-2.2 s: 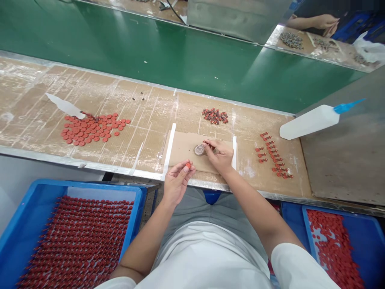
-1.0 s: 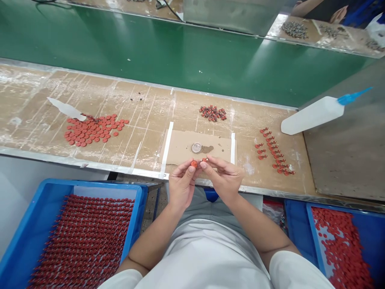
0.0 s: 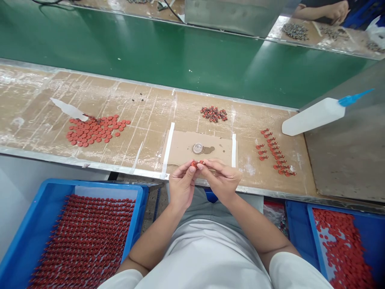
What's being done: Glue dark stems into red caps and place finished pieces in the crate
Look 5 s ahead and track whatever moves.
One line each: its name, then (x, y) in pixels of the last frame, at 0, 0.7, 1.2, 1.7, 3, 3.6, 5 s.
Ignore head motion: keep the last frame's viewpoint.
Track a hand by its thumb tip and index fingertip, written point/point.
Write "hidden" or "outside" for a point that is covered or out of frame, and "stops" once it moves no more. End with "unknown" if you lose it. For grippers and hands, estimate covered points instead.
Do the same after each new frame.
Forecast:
red round cap: (194, 164) (195, 166) (195, 166) (199, 169) (204, 172) (209, 174) (217, 185)
small dark stem: (200, 163) (201, 165) (200, 166) (204, 167) (211, 170) (216, 172) (222, 182)
left hand: (194, 167)/(192, 161) (195, 170)/(192, 164) (196, 172)/(191, 165) (199, 175)/(196, 167) (204, 179)/(205, 176) (210, 182)/(209, 177) (212, 190)/(210, 188)
right hand: (200, 169)/(203, 162) (200, 171)/(204, 164) (200, 171)/(202, 164) (204, 174)/(209, 168) (208, 176)/(213, 169) (215, 179)/(220, 173) (218, 189)/(221, 181)

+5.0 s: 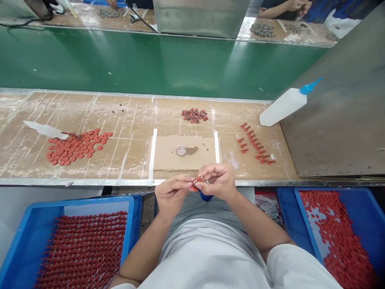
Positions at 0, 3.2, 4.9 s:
red round cap: (194, 183) (220, 136) (220, 136)
small dark stem: (199, 179) (222, 134) (222, 134)
bunch of finished red cap-and-stem pieces: (257, 144) (265, 155) (248, 131)
left hand: (193, 188)/(189, 187) (167, 156)/(176, 157) unknown
right hand: (196, 186)/(199, 179) (260, 166)/(283, 157) (246, 136)/(254, 131)

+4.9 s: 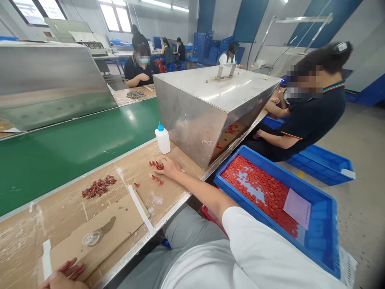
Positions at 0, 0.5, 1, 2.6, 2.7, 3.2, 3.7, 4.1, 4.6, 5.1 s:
bunch of finished red cap-and-stem pieces: (158, 165) (155, 163) (155, 162) (164, 155) (165, 154) (145, 157) (114, 160) outside outside outside
right hand: (156, 172)/(159, 163) (153, 167)/(155, 161) (153, 164)/(156, 162) (160, 159)/(158, 157) (161, 159)/(159, 156) unknown

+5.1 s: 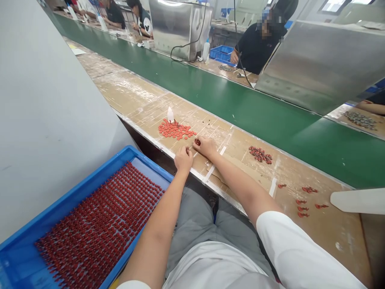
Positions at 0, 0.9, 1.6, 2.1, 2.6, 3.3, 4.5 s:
finished red cap-and-stem piece: hidden hidden (210, 149) (211, 150) (192, 164) (161, 187) (164, 190)
left hand: (188, 151)/(189, 149) (188, 151)/(189, 149) (172, 226)/(175, 220) (173, 222)/(166, 219) (155, 231)/(150, 232) (143, 247)/(145, 252) (140, 251)/(139, 257)
right hand: (195, 142)/(197, 141) (214, 147)/(212, 139) (206, 150)/(206, 148) (207, 152)/(207, 148) (190, 166)/(192, 159) (160, 187)/(162, 187) (164, 188)/(166, 186)

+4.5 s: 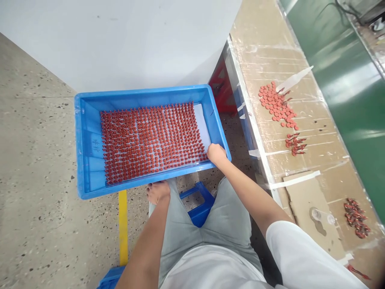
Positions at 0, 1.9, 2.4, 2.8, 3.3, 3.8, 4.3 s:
finished red cap-and-stem piece: hidden (304, 152) (303, 153) (299, 152) (211, 145) (207, 146) (206, 147)
right hand: (209, 153)/(211, 153) (304, 155)/(298, 154) (303, 152)/(300, 153) (302, 153)/(303, 149) (210, 147)/(209, 146) (208, 148)/(207, 147) (208, 149)/(208, 149)

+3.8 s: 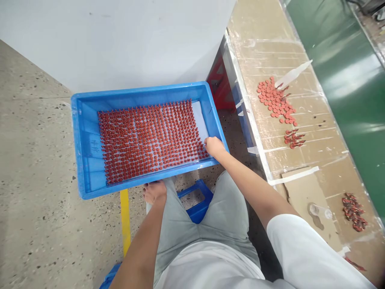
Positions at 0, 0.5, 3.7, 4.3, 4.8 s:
finished red cap-and-stem piece: hidden hidden (300, 144) (301, 144) (212, 140)
right hand: (207, 146)/(206, 145) (207, 147)/(207, 147) (299, 147)/(297, 142) (304, 146)/(301, 143) (212, 140)/(212, 139)

